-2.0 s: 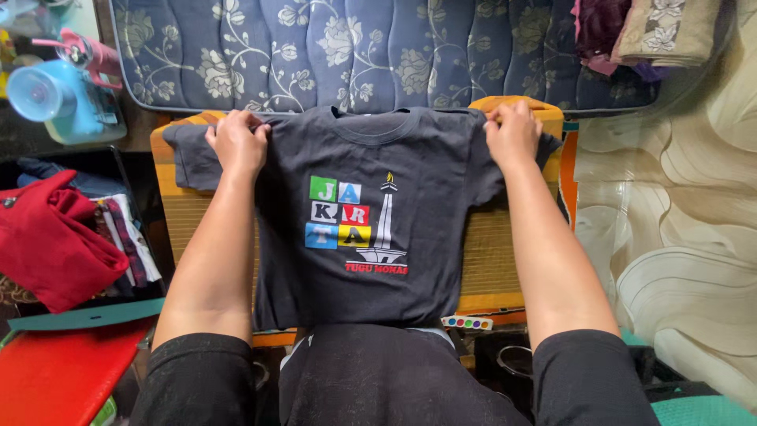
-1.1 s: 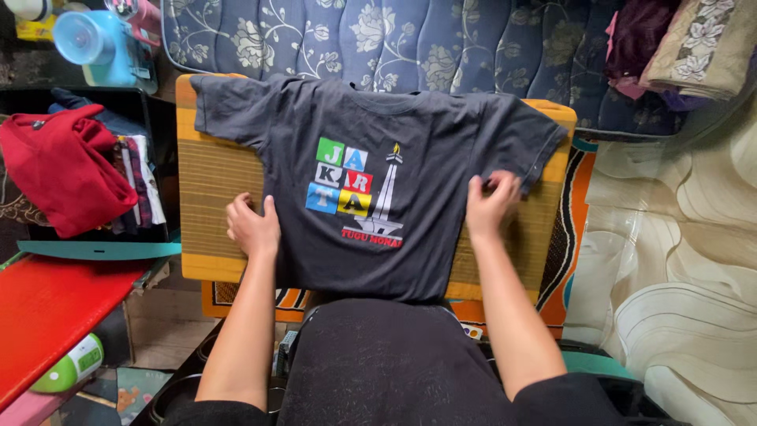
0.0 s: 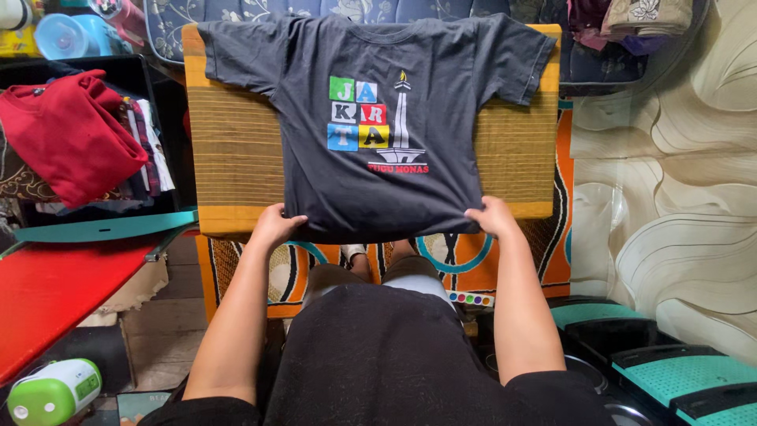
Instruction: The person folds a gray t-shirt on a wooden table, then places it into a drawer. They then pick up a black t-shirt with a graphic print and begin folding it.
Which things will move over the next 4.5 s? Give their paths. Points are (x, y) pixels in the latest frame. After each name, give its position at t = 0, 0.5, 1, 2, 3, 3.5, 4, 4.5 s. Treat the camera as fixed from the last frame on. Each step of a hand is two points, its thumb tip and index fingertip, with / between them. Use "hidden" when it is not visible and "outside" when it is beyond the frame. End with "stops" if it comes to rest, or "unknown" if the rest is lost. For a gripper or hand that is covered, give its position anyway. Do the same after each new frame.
dark gray Jakarta print t-shirt: (378, 125) (381, 125) (380, 119) (371, 102) (283, 160) (274, 210) (294, 223) (358, 244)
left hand: (302, 221)/(295, 217) (293, 209)/(276, 205) (348, 148)/(334, 128) (417, 101)/(431, 87) (270, 207)/(263, 186) (189, 237)/(198, 218) (178, 243)/(189, 228) (226, 231)/(231, 232)
right hand: (468, 212)/(476, 205) (479, 201)/(491, 198) (514, 113)/(546, 99) (470, 75)/(449, 36) (250, 185)/(244, 174) (325, 186)/(313, 177) (425, 161)/(421, 152) (492, 247)/(500, 217)

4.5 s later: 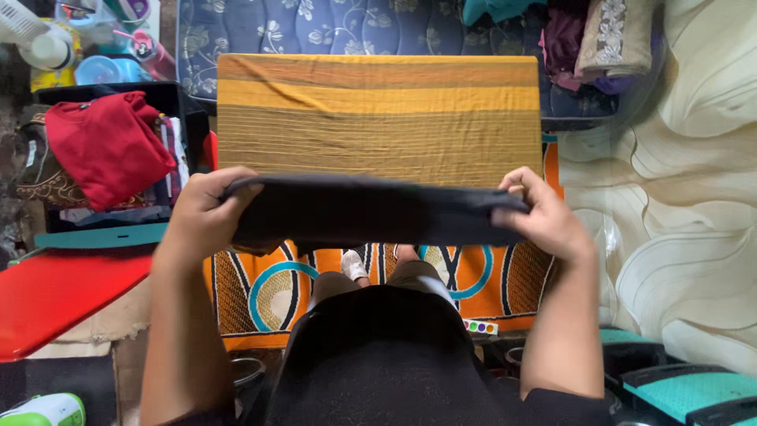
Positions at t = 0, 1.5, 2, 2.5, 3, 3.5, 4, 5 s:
dark gray Jakarta print t-shirt: (373, 211) (391, 108) (391, 115) (385, 132) (386, 131) (404, 128) (404, 130) (396, 141)
left hand: (260, 190)/(263, 193) (280, 28)/(274, 36) (356, 101)/(343, 86) (382, 175)/(355, 149) (410, 211)/(391, 193) (466, 201)/(447, 194) (445, 217)/(443, 204) (467, 218)/(452, 216)
right hand: (492, 219)/(498, 192) (503, 54)/(505, 49) (494, 95)/(495, 77) (529, 104)/(539, 89) (552, 79)/(563, 65) (532, 29)/(529, 14) (531, 14)/(529, 2) (499, 113)/(494, 105)

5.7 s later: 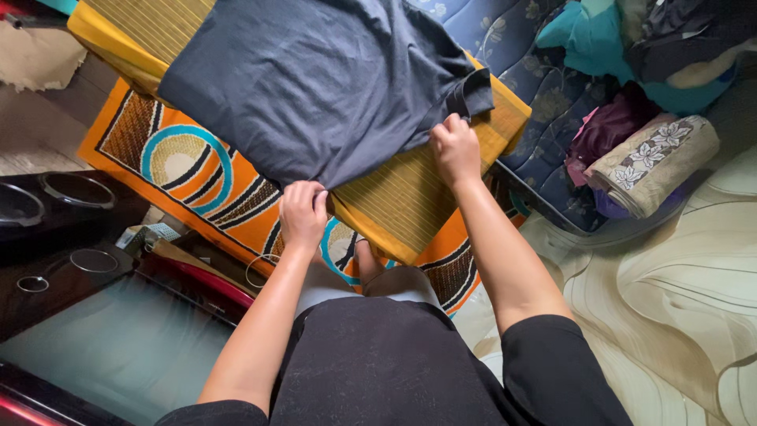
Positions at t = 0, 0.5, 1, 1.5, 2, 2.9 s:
dark gray Jakarta print t-shirt: (317, 73) (315, 89) stops
left hand: (321, 194)/(316, 189) (316, 203)/(320, 199) (246, 219)/(247, 212) (270, 235)/(247, 222) (320, 211)/(305, 195) (269, 231)/(265, 215)
right hand: (433, 136)/(435, 133) (451, 162)/(457, 159) (487, 100)/(499, 91) (504, 122)/(507, 119) (515, 147)/(520, 144) (542, 103)/(542, 97)

